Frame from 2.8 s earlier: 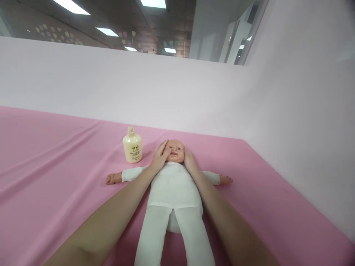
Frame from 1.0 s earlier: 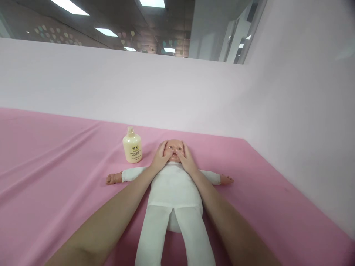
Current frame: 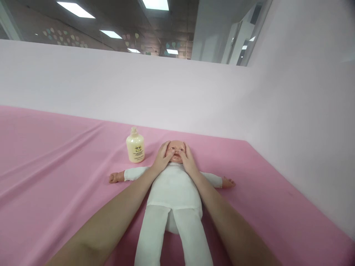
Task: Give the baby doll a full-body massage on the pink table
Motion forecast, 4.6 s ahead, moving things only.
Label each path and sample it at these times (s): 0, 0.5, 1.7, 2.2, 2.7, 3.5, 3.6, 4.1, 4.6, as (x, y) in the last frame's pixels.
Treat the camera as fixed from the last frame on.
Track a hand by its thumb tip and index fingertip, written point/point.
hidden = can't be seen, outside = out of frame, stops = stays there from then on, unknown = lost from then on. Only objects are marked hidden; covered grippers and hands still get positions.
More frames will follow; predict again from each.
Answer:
left hand: (173, 151)/(172, 141) (167, 145)/(168, 141) (170, 148)/(166, 141) (173, 152)/(168, 140) (164, 146)/(167, 143) (168, 148)/(168, 143) (171, 149)/(166, 142) (175, 156)/(166, 140) (176, 157)/(166, 140)
right hand: (180, 150)/(184, 141) (186, 147)/(183, 141) (181, 150)/(179, 146) (179, 151)/(179, 144) (186, 149)/(181, 147) (185, 149)/(179, 152) (182, 150)/(178, 149) (173, 157)/(185, 143) (174, 156)/(185, 144)

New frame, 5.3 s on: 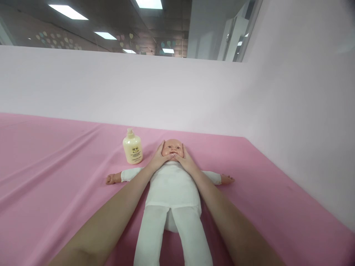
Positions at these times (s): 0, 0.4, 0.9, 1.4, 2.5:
left hand: (174, 154)/(165, 140) (173, 153)/(165, 140) (172, 151)/(166, 140) (163, 145)/(166, 141) (163, 145)/(166, 143)
right hand: (174, 154)/(183, 142) (174, 152)/(183, 143) (176, 151)/(183, 143) (184, 146)/(179, 143) (172, 157)/(181, 143)

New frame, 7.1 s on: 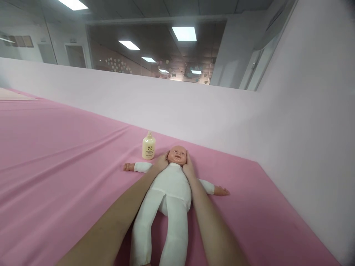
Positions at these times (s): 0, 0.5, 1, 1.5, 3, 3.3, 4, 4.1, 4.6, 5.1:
left hand: (170, 161)/(172, 150) (170, 160)/(173, 151) (170, 160)/(172, 151) (169, 156)/(172, 151) (173, 163)/(176, 150) (167, 167)/(171, 157) (157, 204)/(170, 202) (154, 202)/(168, 201) (163, 194)/(174, 193) (163, 190)/(168, 178)
right hand: (180, 164)/(186, 150) (186, 160)/(188, 151) (187, 156)/(188, 151) (176, 165)/(190, 152) (183, 165)/(189, 155) (185, 166)/(187, 160) (145, 142)/(147, 133) (147, 146)/(150, 135) (175, 198)/(181, 185) (164, 184)/(163, 174)

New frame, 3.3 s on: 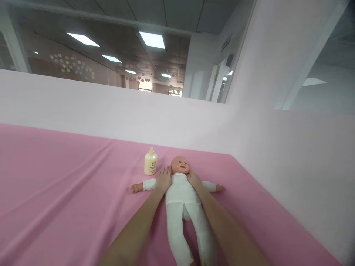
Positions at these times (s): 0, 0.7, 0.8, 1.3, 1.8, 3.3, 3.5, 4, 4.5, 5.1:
left hand: (170, 177)/(171, 167) (179, 213)/(189, 207) (176, 212)/(186, 207) (182, 203)/(188, 198) (179, 199)/(178, 187) (190, 185)/(187, 175) (187, 182)/(185, 175) (183, 183)/(181, 177) (181, 183)/(178, 176) (179, 182)/(169, 176)
right hand: (186, 172)/(186, 167) (148, 159)/(147, 150) (153, 164)/(152, 152) (189, 203)/(189, 190) (179, 194)/(173, 185) (178, 201)/(177, 186) (179, 200)/(177, 186) (182, 199)/(183, 184) (184, 184)/(185, 175) (186, 196)/(190, 185)

